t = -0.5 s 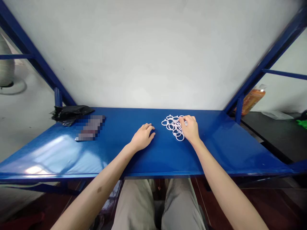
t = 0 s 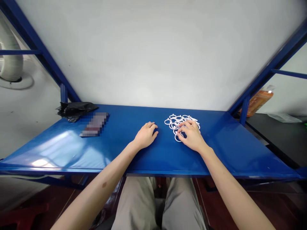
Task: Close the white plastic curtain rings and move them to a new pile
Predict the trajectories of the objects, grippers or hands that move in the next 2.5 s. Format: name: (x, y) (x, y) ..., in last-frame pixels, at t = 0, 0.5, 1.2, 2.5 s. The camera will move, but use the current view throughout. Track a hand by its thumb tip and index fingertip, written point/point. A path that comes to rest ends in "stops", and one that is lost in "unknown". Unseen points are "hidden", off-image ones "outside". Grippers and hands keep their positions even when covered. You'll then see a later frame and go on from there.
white plastic curtain ring: (178, 137) (175, 133) (166, 136) (163, 133)
left hand: (157, 131)/(157, 128) (157, 131)/(158, 128) (166, 139)/(166, 135) (162, 136)/(161, 132)
right hand: (179, 133)/(179, 135) (178, 129)/(178, 132) (169, 132)/(169, 134) (168, 135)/(166, 134)

